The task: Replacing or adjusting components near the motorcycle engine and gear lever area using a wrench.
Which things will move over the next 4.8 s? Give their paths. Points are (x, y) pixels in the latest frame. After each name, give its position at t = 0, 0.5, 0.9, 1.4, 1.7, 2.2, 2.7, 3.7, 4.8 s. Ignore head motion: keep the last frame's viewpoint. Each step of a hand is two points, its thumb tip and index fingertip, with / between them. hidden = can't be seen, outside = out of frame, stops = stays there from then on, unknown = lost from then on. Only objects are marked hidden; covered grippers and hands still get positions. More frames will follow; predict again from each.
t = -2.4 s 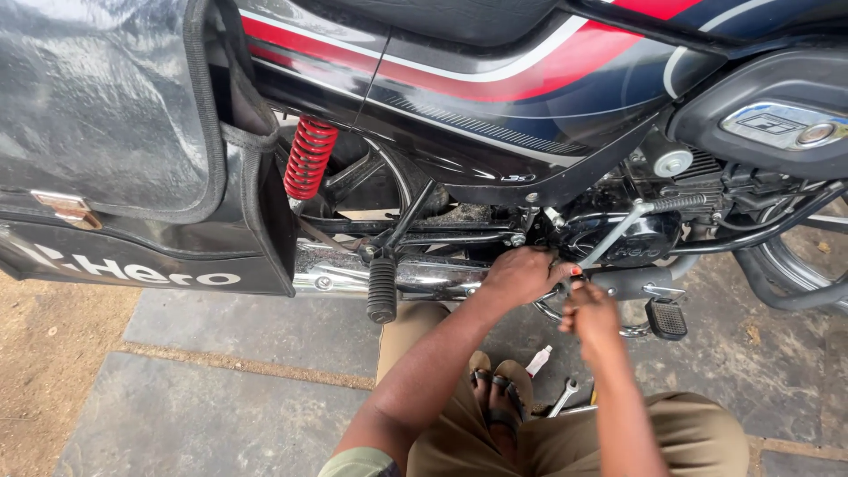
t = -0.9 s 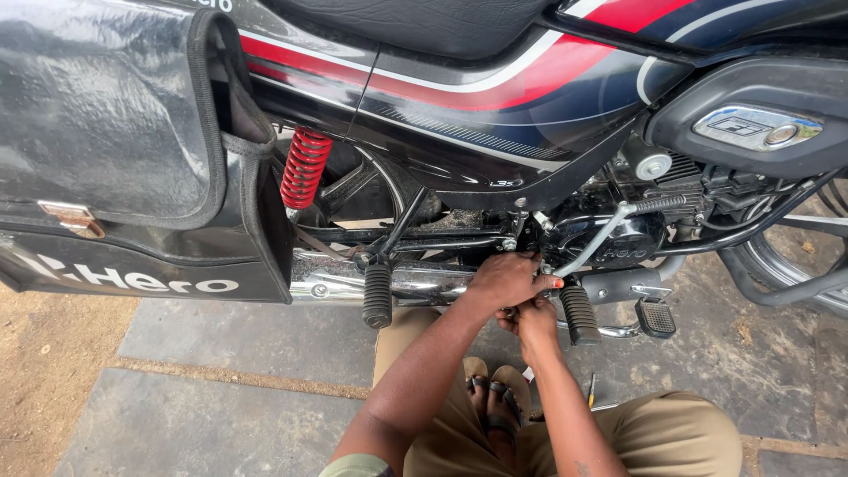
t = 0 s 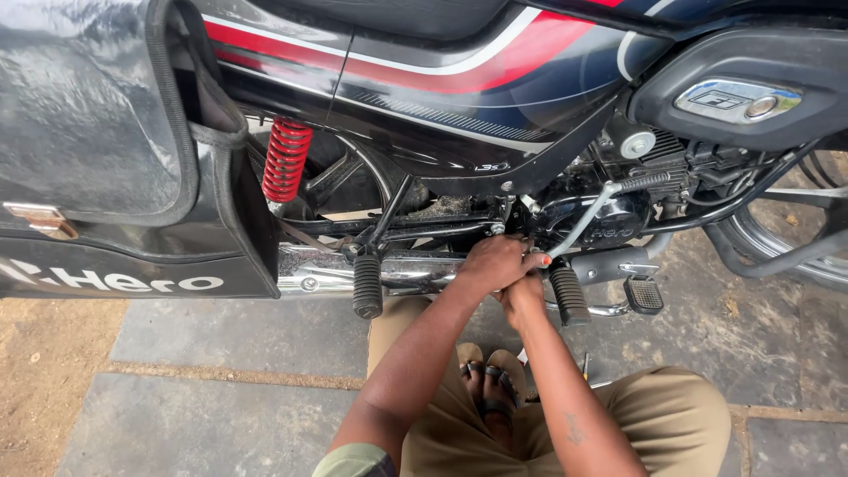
left hand: (549, 259)/(528, 245) (543, 254)/(525, 242) (543, 256)/(521, 248) (520, 252)/(519, 246) (525, 247)/(519, 245) (519, 246)/(513, 244) (535, 245)/(526, 254) (552, 270)/(521, 267) (547, 267)/(524, 238)
right hand: (513, 255)/(503, 254) (511, 260)/(501, 256) (532, 267)/(525, 269) (564, 269)/(561, 261) (569, 276)/(566, 270) (574, 274)/(568, 268) (521, 268)/(513, 268) (504, 266)/(499, 268) (527, 277)/(521, 275)

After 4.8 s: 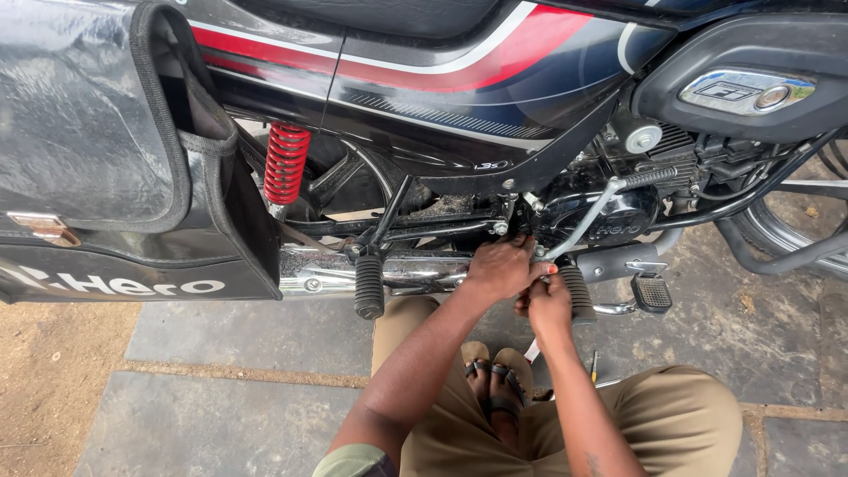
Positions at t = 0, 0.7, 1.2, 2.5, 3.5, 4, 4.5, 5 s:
small silver open-end wrench: hidden (554, 245) (534, 261) hidden hidden (545, 251) (566, 248) (557, 253)
left hand: (552, 265)/(528, 236) (521, 260)/(533, 248) (522, 261)/(530, 252) (518, 259)/(529, 247) (533, 251)/(526, 247) (537, 243)/(524, 257) (525, 251)/(527, 236) (529, 246)/(519, 234)
right hand: (532, 275)/(526, 273) (579, 257)/(563, 244) (520, 279)/(524, 264) (516, 272)/(510, 267) (500, 265)/(507, 248) (549, 271)/(548, 252) (580, 263)/(580, 251) (571, 268)/(571, 255)

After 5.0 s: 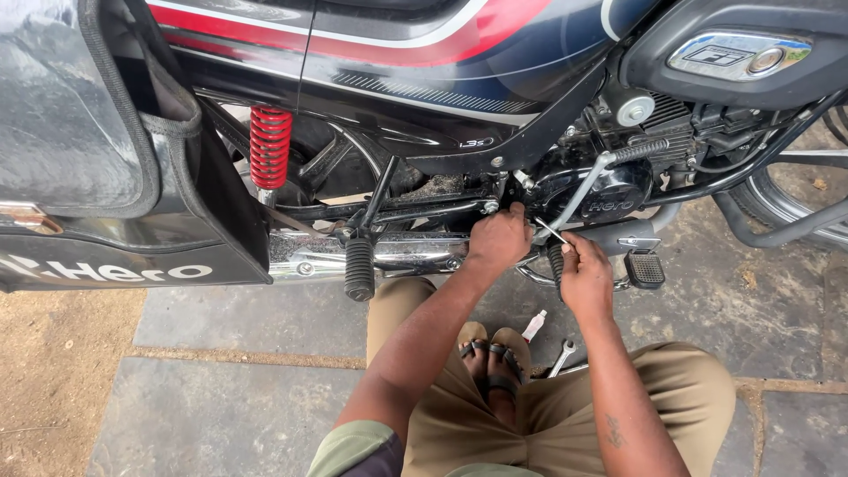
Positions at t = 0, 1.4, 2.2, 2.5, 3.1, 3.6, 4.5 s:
small silver open-end wrench: (553, 232) (552, 231) (509, 273) (502, 273) (538, 243) (565, 220) (525, 265)
left hand: (524, 227)/(514, 214) (520, 221)/(517, 221) (529, 228)/(535, 209) (527, 231)/(533, 216) (526, 229)/(536, 215) (531, 227)/(539, 208) (531, 229)/(537, 217)
right hand: (567, 246)/(567, 233) (568, 245)/(567, 234) (517, 257)/(504, 256) (508, 255)/(497, 260) (518, 253)/(507, 260) (581, 218)/(577, 221) (516, 265)/(509, 259)

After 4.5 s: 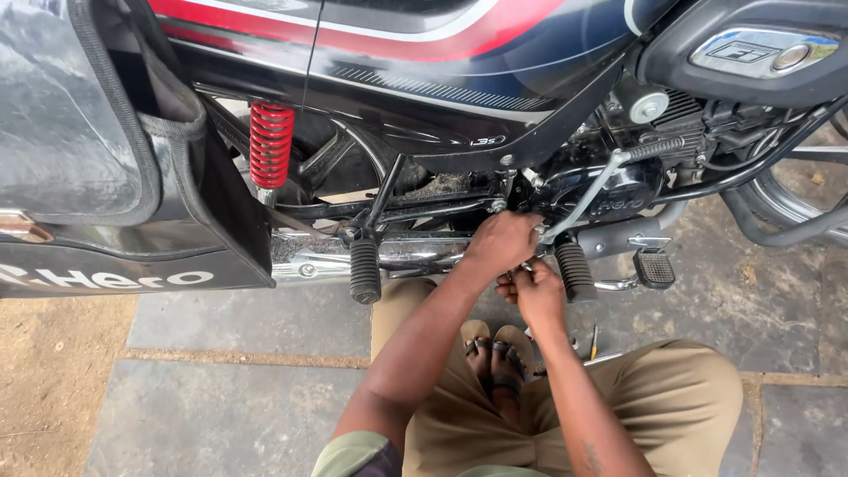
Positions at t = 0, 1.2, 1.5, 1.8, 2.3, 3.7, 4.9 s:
small silver open-end wrench: (527, 268) hidden hidden hidden (532, 237) (551, 246) (545, 248)
left hand: (534, 232)/(540, 219) (532, 226)/(547, 207) (531, 226)/(547, 205) (527, 225)/(544, 204) (525, 220)/(538, 197) (524, 227)/(512, 221) (517, 226)/(509, 223)
right hand: (518, 268)/(511, 262) (516, 258)/(506, 264) (516, 253)/(503, 261) (511, 248)/(500, 258) (530, 253)/(527, 237) (568, 260)/(561, 252) (559, 261)/(556, 252)

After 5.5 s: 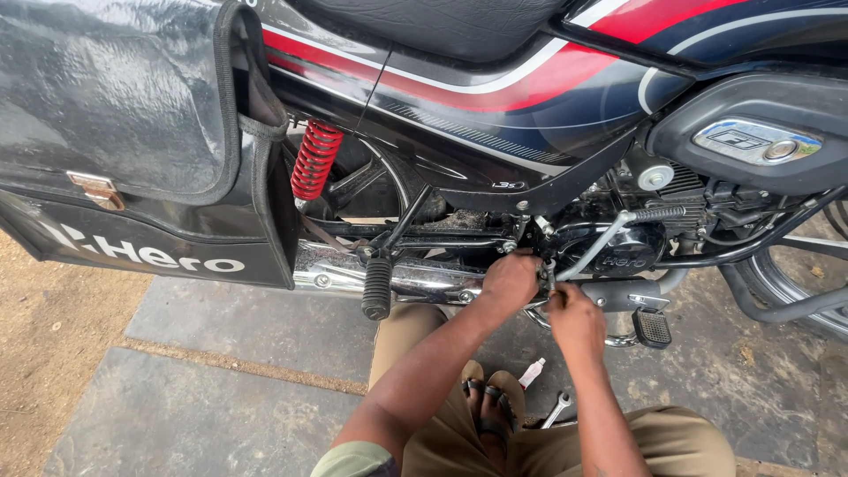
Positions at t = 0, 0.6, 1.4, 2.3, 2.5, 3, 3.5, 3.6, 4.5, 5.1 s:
small silver open-end wrench: (551, 284) (537, 304) hidden (567, 278) (586, 272) (559, 280) (606, 270) (611, 268) (552, 282) (546, 293)
left hand: (529, 275)/(539, 265) (546, 272)/(538, 278) (552, 269)/(542, 275) (558, 264)/(557, 264) (555, 269)/(563, 253) (551, 262)/(566, 244) (547, 263)/(565, 247) (550, 264)/(568, 246) (544, 260)/(561, 244) (543, 264)/(561, 247)
right hand: (557, 293)/(558, 285) (525, 301)/(520, 305) (536, 295)/(533, 297) (565, 286)/(564, 278) (605, 276)/(599, 273) (554, 298)/(561, 285) (629, 281)/(620, 272) (631, 279)/(625, 271) (564, 289)/(560, 278) (551, 301)/(547, 287)

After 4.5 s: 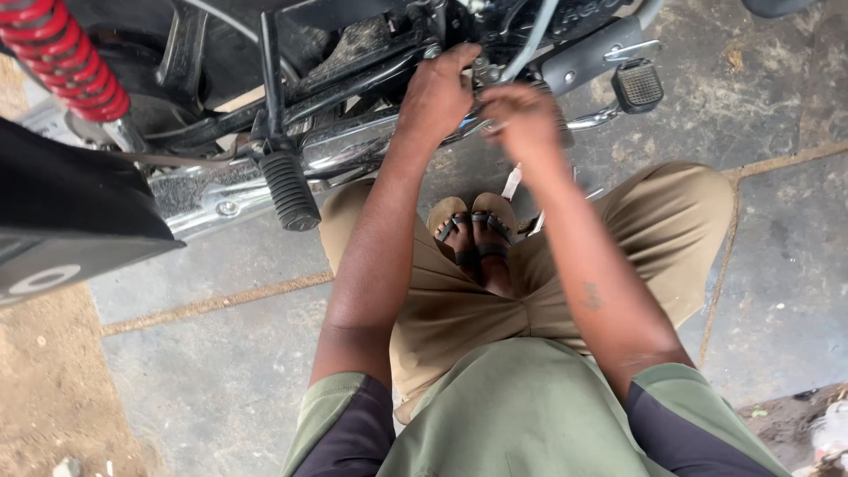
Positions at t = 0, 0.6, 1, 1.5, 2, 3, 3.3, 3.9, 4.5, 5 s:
small silver open-end wrench: (477, 106) (474, 122) (487, 112) (503, 99) (521, 85) (523, 87) (519, 85) (475, 131) (466, 142) (465, 108)
left hand: (459, 81)/(473, 48) (460, 86)/(475, 52) (459, 81)/(475, 48) (457, 79)/(473, 45) (475, 69)/(470, 60) (476, 65)/(471, 64) (473, 65)/(467, 64) (463, 107)/(476, 78) (457, 101)/(474, 75) (452, 107)/(468, 79)
right hand: (494, 108)/(485, 96) (482, 130)/(473, 115) (464, 129)/(451, 114) (453, 125)/(443, 125) (559, 88)/(544, 81) (550, 98)/(537, 90) (547, 101)/(534, 91) (480, 134)/(470, 121) (469, 141)/(456, 128) (485, 111)/(475, 100)

